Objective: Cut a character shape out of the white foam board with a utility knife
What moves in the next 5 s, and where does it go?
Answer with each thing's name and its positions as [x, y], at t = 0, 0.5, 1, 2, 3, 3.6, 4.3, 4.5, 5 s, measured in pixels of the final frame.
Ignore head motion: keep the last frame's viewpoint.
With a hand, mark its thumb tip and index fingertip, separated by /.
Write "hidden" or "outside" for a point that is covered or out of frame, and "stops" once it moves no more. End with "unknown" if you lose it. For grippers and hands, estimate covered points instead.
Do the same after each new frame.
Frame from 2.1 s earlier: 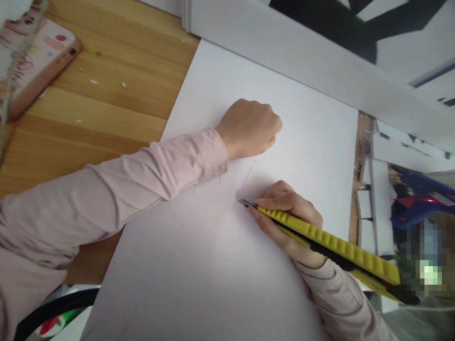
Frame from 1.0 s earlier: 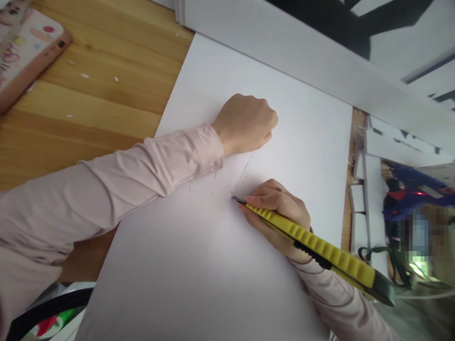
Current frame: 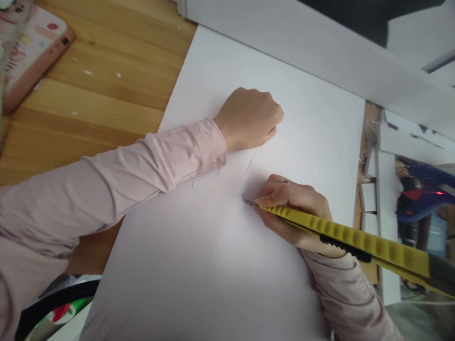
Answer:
yellow utility knife: [338, 237] [341, 233] [322, 236] [314, 237] [313, 251] [344, 238] [389, 229] [382, 220] [386, 217]
white foam board: [238, 190] [238, 190] [238, 190] [234, 224] [225, 230] [222, 230] [225, 229] [225, 227] [233, 225]
left hand: [263, 122]/[257, 131] [264, 121]/[257, 132] [266, 123]/[259, 132] [167, 173]/[174, 155] [158, 181]/[153, 163] [159, 181]/[151, 164] [161, 184]/[157, 162] [161, 183]/[156, 163] [175, 181]/[165, 159]
right hand: [258, 210]/[266, 218] [259, 208]/[268, 210] [249, 204]/[252, 201] [253, 211]/[259, 208] [251, 213]/[254, 222] [258, 216]/[264, 220] [305, 215]/[317, 207] [316, 206]/[311, 196] [327, 193]/[312, 195]

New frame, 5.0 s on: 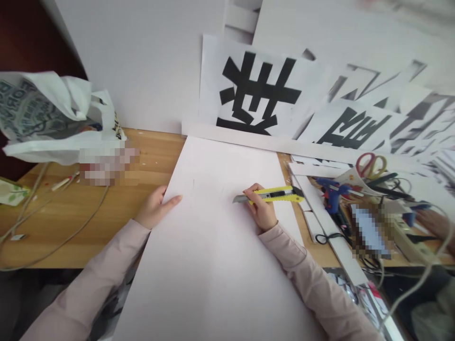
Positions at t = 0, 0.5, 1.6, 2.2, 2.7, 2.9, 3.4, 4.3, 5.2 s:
yellow utility knife: [271, 195] [261, 224] [255, 234] [252, 238] [255, 240] [255, 243] [256, 250] [253, 237] [251, 236]
right hand: [245, 190]/[249, 196] [233, 212]/[238, 217] [228, 222]/[229, 219] [228, 224]/[228, 223] [230, 227]/[232, 227] [231, 229]/[232, 229] [234, 235]/[235, 234] [228, 225]/[231, 221] [227, 225]/[228, 224]

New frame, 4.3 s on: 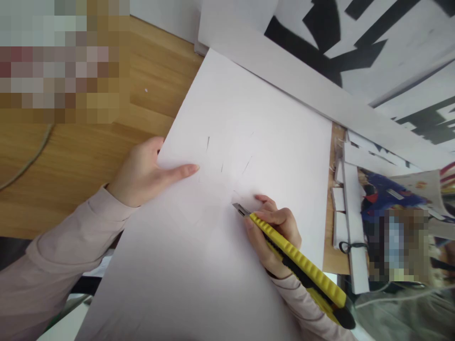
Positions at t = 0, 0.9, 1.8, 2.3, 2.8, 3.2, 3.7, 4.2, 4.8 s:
yellow utility knife: [290, 258] [283, 251] [302, 259] [303, 262] [297, 254] [292, 248] [289, 250] [286, 252] [309, 256]
right hand: [247, 219]/[256, 221] [243, 217]/[250, 221] [248, 226]/[258, 231] [251, 228]/[260, 234] unknown

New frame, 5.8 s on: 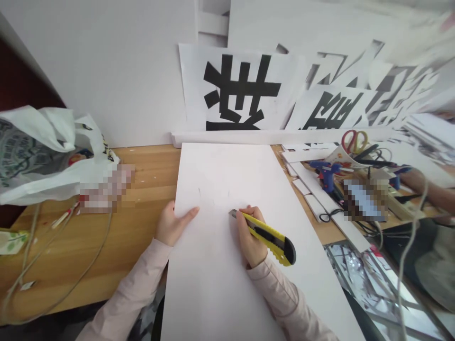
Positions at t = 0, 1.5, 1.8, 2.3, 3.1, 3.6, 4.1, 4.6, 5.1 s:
yellow utility knife: [264, 234] [256, 239] [256, 238] [252, 240] [259, 245] [252, 240] [254, 243] [255, 244] [260, 242]
white foam board: [235, 224] [232, 225] [230, 223] [228, 222] stops
right hand: [239, 211]/[239, 216] [232, 214]/[233, 216] [230, 214]/[232, 216] [229, 217]/[231, 219] [233, 217]/[234, 219] [229, 218]/[231, 220] [229, 221]/[230, 223] [228, 222]/[230, 225] [231, 220]/[232, 222]

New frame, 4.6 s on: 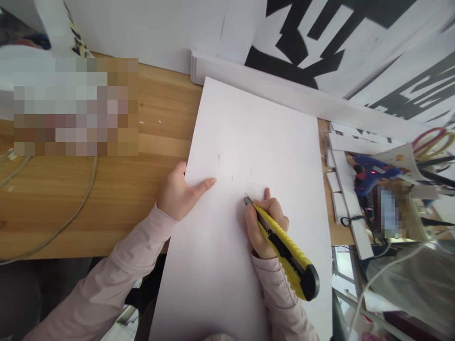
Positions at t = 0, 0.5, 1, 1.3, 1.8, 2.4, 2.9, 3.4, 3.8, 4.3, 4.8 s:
yellow utility knife: [281, 244] [289, 245] [287, 240] [286, 241] [281, 235] [296, 220] [298, 224] [296, 218] [298, 217] [290, 237] [299, 210]
left hand: [216, 178]/[199, 173] [216, 178]/[199, 171] [216, 178]/[199, 173] [217, 178]/[199, 173] [216, 178]/[198, 173] [216, 179]/[197, 176] [215, 180]/[195, 180] [213, 182]/[192, 181] stops
right hand: [248, 207]/[252, 212] [253, 205]/[254, 209] [256, 200]/[259, 204] [255, 201]/[258, 204] [249, 200]/[253, 206] [252, 201]/[259, 208] [252, 204]/[257, 210] [251, 204]/[256, 208] [251, 203]/[257, 208] [248, 207]/[254, 216] [252, 201]/[261, 207]

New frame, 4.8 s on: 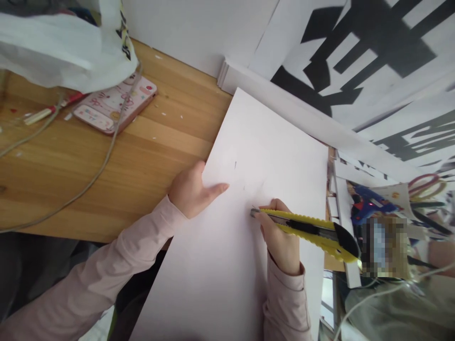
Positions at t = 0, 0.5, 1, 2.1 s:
yellow utility knife: [306, 228] [300, 242] [308, 232] [278, 254]
left hand: [225, 184]/[202, 181] [227, 183]/[208, 180] [228, 182]/[211, 176] [232, 182]/[213, 171]
right hand: [259, 211]/[267, 219] [257, 212]/[265, 223] [265, 210]/[271, 220] [263, 232]/[263, 222]

